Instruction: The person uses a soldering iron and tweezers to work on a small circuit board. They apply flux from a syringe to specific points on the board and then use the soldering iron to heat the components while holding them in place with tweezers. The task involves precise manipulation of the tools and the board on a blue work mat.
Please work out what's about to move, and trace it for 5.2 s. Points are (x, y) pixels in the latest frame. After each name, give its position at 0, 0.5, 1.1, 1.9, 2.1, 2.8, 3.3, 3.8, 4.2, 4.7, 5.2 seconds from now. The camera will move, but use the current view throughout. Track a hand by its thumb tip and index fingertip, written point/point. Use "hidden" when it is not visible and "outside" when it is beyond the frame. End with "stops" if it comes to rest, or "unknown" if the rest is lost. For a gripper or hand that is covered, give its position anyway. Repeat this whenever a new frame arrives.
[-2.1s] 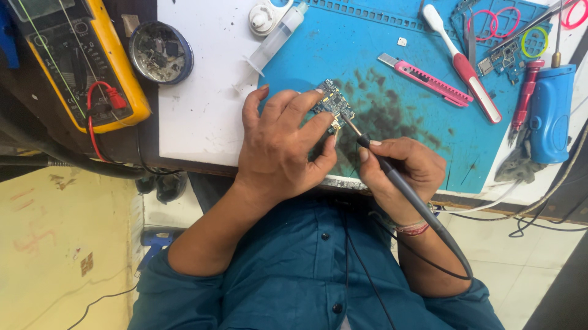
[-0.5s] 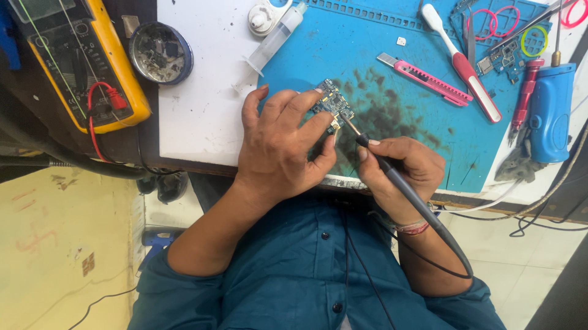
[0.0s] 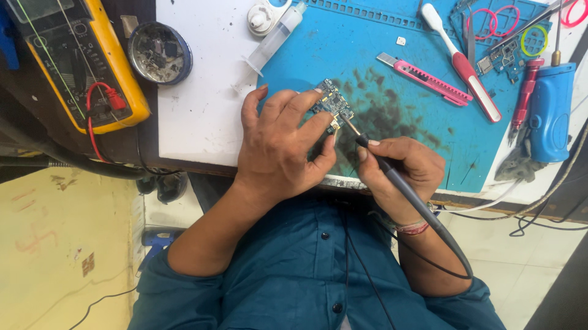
black soldering iron: (398, 181) (396, 181) (397, 181) (417, 170) (427, 181) (397, 104) (402, 104) stops
clear flux syringe: (274, 40) (274, 40) (274, 40) (274, 40) (274, 40) (274, 40) (274, 40) (274, 40) (274, 40) (280, 51) (307, 95)
metal tweezers: (535, 20) (535, 20) (535, 20) (535, 20) (535, 20) (535, 20) (535, 20) (535, 20) (535, 20) (535, 20) (552, 18)
left hand: (331, 140)/(326, 117) (331, 138)/(326, 116) (331, 139)/(326, 117) (331, 137)/(329, 114) (330, 137)/(328, 114) (326, 135)/(321, 113) (326, 133)/(321, 108) (326, 132)/(322, 106) (298, 96)/(283, 68) (279, 63)/(260, 46) (300, 103)/(294, 75)
right hand: (364, 150)/(372, 146) (362, 150)/(371, 146) (363, 150)/(372, 146) (387, 136)/(396, 135) (392, 149)/(401, 144) (417, 104)/(433, 95) (472, 80)/(472, 74) (502, 34)/(506, 29) (518, 27)/(515, 20) (573, 60)/(575, 53) (557, 51)/(540, 29)

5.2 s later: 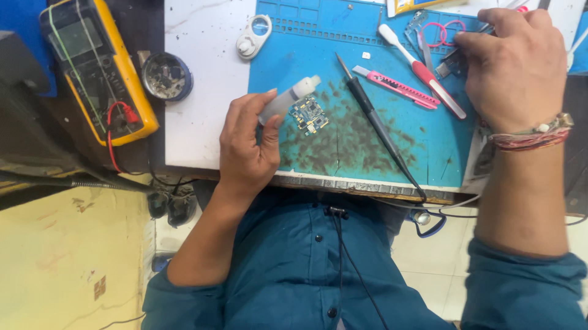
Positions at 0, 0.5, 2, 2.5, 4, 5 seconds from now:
black soldering iron: (373, 116) (373, 116) (373, 116) (373, 116) (467, 103) (384, 173)
clear flux syringe: (280, 105) (281, 103) (288, 106) (261, 93) (243, 89) (243, 89)
metal tweezers: (480, 37) (516, 70) (388, 108) (392, 118) (268, 133) (280, 129)
left hand: (278, 114)/(272, 93) (276, 114)/(271, 90) (279, 116)/(277, 95) (257, 106)/(248, 84) (297, 128)/(292, 120) (305, 124)/(299, 116)
right hand: (492, 62)/(473, 46) (539, 72)/(525, 65) (377, 105)/(384, 98) (388, 121)/(395, 111) (458, 131)/(453, 116) (360, 151)/(374, 143)

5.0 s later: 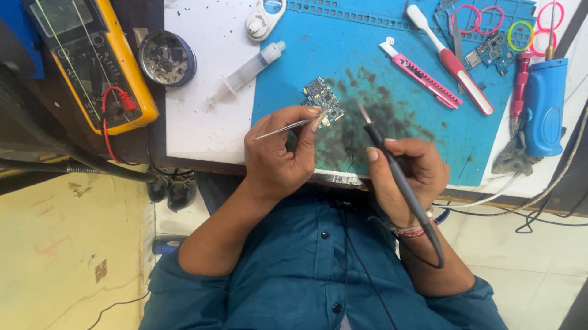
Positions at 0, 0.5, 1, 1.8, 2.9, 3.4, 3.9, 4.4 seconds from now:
black soldering iron: (397, 172) (386, 181) stops
metal tweezers: (289, 126) (292, 126) (280, 119) stops
right hand: (375, 149)/(390, 142) (359, 155)/(371, 150) stops

